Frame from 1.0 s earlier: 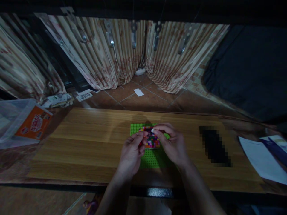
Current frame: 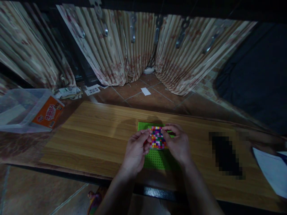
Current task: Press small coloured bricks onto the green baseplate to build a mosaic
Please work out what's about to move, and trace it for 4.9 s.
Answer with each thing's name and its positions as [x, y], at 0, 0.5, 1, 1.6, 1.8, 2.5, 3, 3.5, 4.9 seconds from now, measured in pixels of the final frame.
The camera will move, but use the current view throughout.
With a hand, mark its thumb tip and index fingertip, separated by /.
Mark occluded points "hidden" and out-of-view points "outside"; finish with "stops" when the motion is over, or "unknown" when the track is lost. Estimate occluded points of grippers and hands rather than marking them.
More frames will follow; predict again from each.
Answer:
small lime green brick: hidden hidden hidden [139, 146] [139, 144] [140, 145] [140, 146] [142, 144] [151, 137]
left hand: [152, 133]/[152, 134] [152, 132]/[152, 134] [152, 133]/[152, 134] [140, 128]/[146, 129] [135, 128]/[142, 127] [132, 125]/[147, 123] [132, 125]/[146, 124] [132, 126]/[146, 124] [152, 131]/[151, 136]
right hand: [164, 130]/[161, 130] [162, 129]/[163, 125] [162, 129]/[162, 126] [166, 127]/[167, 123] [167, 128]/[167, 125] [150, 140]/[145, 138] [152, 139]/[149, 138] [146, 146]/[142, 142] [153, 138]/[151, 134]

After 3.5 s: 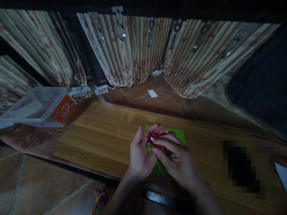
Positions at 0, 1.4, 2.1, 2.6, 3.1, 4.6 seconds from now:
handful of small coloured bricks: [152, 140] hidden [152, 145] [151, 146] [151, 146] hidden
small lime green brick: [152, 147] [161, 140] [174, 134] [170, 135] hidden hidden
left hand: [141, 127]/[156, 126] [163, 134]/[161, 139] [157, 133]/[157, 137] [156, 133]/[157, 136] [156, 134]/[157, 137] [169, 138]/[167, 148]
right hand: [155, 149]/[151, 144] [163, 141]/[160, 137] [178, 136]/[175, 134] [172, 137]/[169, 135] [171, 136]/[171, 134] [169, 141]/[166, 139]

